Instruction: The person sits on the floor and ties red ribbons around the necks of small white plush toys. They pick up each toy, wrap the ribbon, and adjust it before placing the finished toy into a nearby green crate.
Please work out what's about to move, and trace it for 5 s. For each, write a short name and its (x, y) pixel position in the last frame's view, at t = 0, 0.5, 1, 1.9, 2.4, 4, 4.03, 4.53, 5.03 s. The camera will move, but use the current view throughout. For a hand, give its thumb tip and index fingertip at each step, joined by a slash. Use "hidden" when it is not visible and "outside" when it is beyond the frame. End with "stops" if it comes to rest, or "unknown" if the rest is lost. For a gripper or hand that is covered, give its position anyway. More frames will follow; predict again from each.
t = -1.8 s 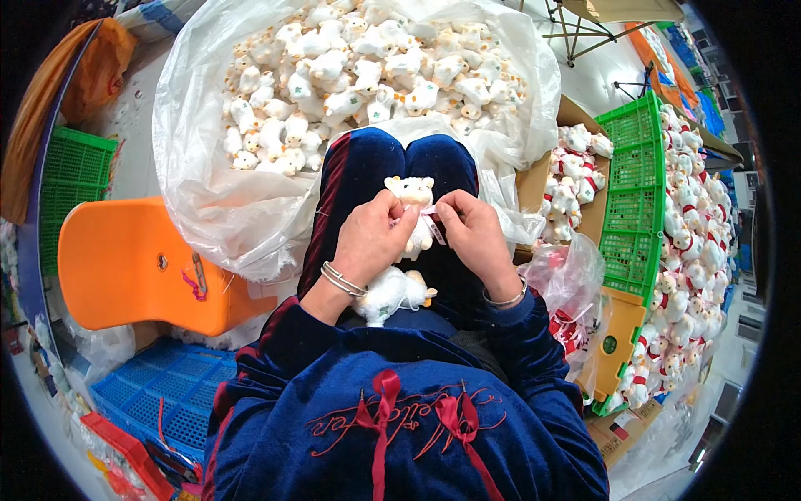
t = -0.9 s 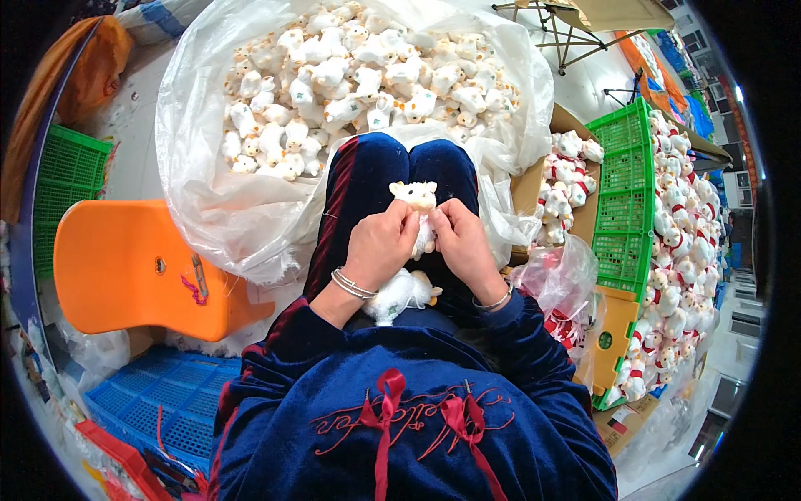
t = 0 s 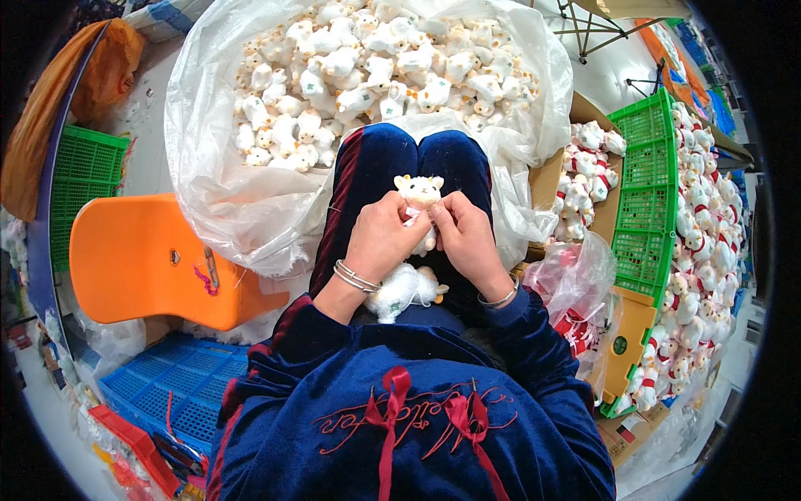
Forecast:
white plush toy: (421, 210) (420, 211) (422, 212) (419, 212) (418, 214) (420, 203) (424, 201) (448, 197) hidden
red cape with pale ribbon: (422, 215) (424, 220) (422, 217) (420, 213) (419, 219) (424, 212) (428, 210) (447, 215) hidden
left hand: (422, 215)/(403, 217) (420, 219)/(403, 219) (422, 219)/(404, 222) (408, 211)/(409, 225) (408, 229)/(402, 237) (412, 237)/(403, 209) (415, 238)/(405, 207) (438, 242)/(429, 197) (408, 222)/(412, 198)
right hand: (433, 208)/(436, 216) (434, 208)/(437, 218) (433, 209)/(437, 215) (433, 210)/(434, 219) (432, 217)/(433, 221) (421, 232)/(432, 194) (422, 230)/(433, 193) (444, 230)/(463, 190) (509, 250)/(517, 234)

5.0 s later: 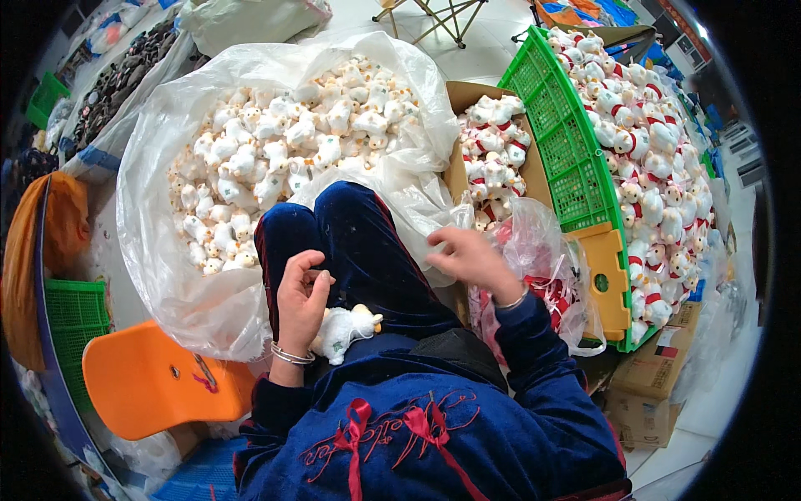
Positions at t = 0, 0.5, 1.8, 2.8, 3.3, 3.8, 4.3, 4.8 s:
white plush toy: (343, 331) (338, 329) (261, 280) (257, 301) (294, 286) (293, 287) (299, 288) (317, 317)
left hand: (324, 275)/(319, 255) (332, 282)/(334, 274) (274, 275)/(264, 262) (251, 300)/(251, 291) (303, 278)/(297, 261) (302, 279)/(295, 261) (300, 285)/(294, 269) (331, 325)/(322, 277)
right hand: (427, 257)/(432, 239) (359, 333)/(349, 305) (409, 214)/(403, 207) (546, 227)/(548, 236) (487, 236)/(495, 245) (483, 235)/(492, 244) (590, 253)/(592, 263) (561, 198)/(548, 221)

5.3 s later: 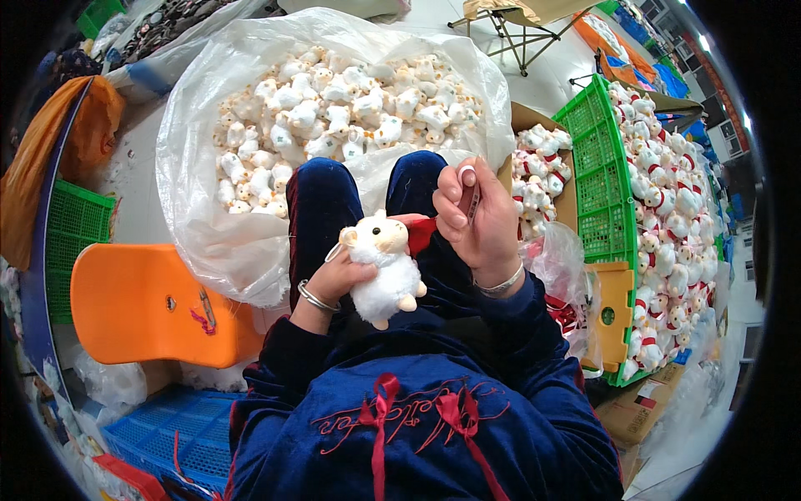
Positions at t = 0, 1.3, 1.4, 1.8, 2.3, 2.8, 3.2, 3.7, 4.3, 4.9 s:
white plush toy: (383, 267) (419, 275) (425, 284) (423, 289) (429, 280) (427, 260) (401, 219) (395, 218) (391, 216) (394, 211)
red cape with pale ribbon: (419, 230) (405, 234) (383, 246) (389, 250) (396, 255) (404, 260) (375, 236) (371, 224) (369, 221) (388, 216)
left hand: (375, 274)/(407, 219) (417, 298)/(416, 254) (418, 310)/(424, 257) (417, 308)/(422, 262) (411, 285)/(415, 283) (404, 268)/(400, 264) (385, 232)/(385, 230) (384, 225)/(367, 225) (378, 224)/(361, 228) (389, 218)/(379, 216)
right hand: (481, 156)/(470, 181) (430, 243)/(430, 243) (420, 272)/(417, 268) (434, 296)/(426, 283) (431, 288)/(421, 264) (423, 269)/(427, 249) (395, 228)/(415, 212) (413, 227)/(413, 215) (409, 223)/(412, 219) (405, 214)/(408, 210)

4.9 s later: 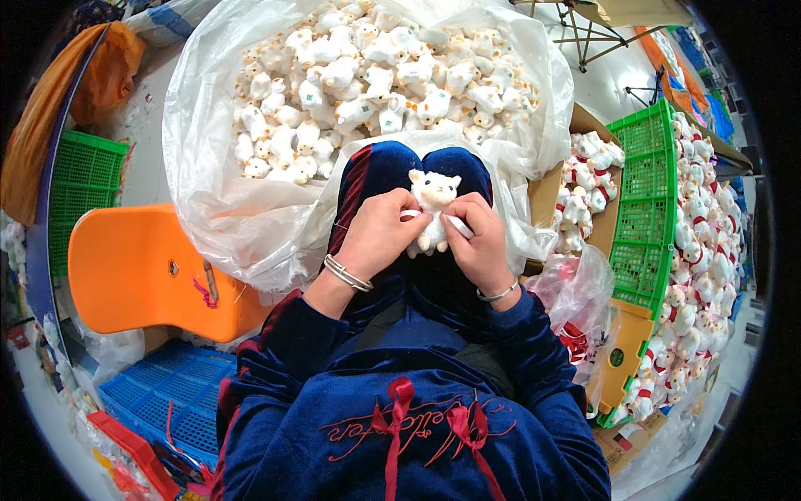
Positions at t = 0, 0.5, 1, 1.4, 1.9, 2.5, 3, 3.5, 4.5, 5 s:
left hand: (424, 217)/(412, 211) (417, 212)/(412, 208) (423, 211)/(424, 209) (427, 210)/(423, 207) (425, 210)/(427, 201) stops
right hand: (443, 218)/(448, 214) (435, 220)/(434, 211) (433, 218)/(428, 209) (443, 205)/(430, 197) (434, 205)/(438, 198) (437, 200)/(440, 194) (452, 188)/(448, 184) (440, 193)/(440, 197) (472, 198)/(467, 198) (437, 199)/(444, 195)

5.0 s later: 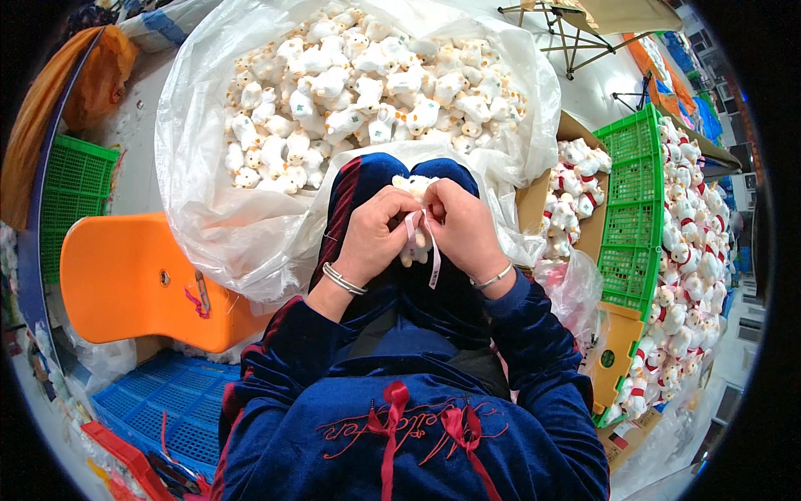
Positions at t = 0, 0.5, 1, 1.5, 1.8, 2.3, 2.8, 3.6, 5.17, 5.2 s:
red cape with pale ribbon: (419, 222) (417, 224) (414, 222) (425, 220) (426, 220) (426, 217) (426, 218) (427, 217) (440, 222) (440, 222)
left hand: (417, 217)/(417, 210) (416, 217)/(415, 210) (418, 216)/(419, 214) (415, 225)/(422, 215) (413, 228)/(420, 218) (414, 227)/(416, 218) (413, 230)/(417, 218) (404, 228)/(410, 217) (432, 222)/(434, 215) (432, 223)/(435, 216)
right hand: (426, 209)/(433, 205) (423, 217)/(427, 221) (424, 211)/(425, 208) (444, 214)/(451, 209) (461, 190)/(462, 201) (450, 188)/(451, 199) (467, 176)/(451, 191) (455, 186)/(456, 195) (457, 200)/(448, 213) (459, 200)/(450, 216)

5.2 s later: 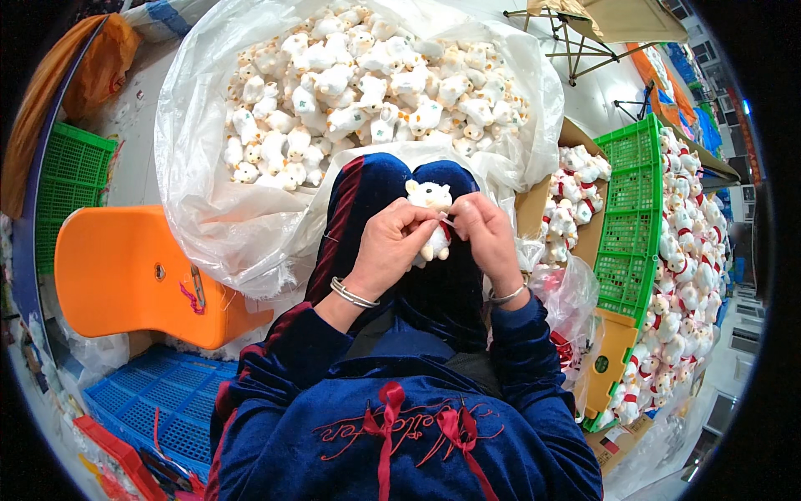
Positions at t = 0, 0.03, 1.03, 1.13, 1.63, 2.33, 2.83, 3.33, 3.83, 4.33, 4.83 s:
red cape with pale ribbon: (442, 224) (442, 224) (438, 223) (440, 221) (438, 224) (441, 225) (433, 225) (425, 226) (427, 224) (435, 224) (436, 229)
left hand: (434, 224)/(436, 217) (434, 225)/(436, 218) (435, 225)/(435, 219) (435, 225)/(435, 219) (435, 226)/(434, 221) (433, 230)/(436, 226) (430, 221)/(427, 220) (429, 219)/(426, 222) (429, 219)/(427, 223) (432, 218)/(426, 225) (428, 222)/(419, 221)
right hand: (460, 203)/(450, 216) (461, 202)/(452, 218) (448, 215)/(447, 211) (450, 212)/(448, 206) (447, 216)/(446, 211) (443, 214)/(445, 211) (435, 211)/(440, 211) (437, 227)/(436, 221) (435, 221)/(439, 211) stops

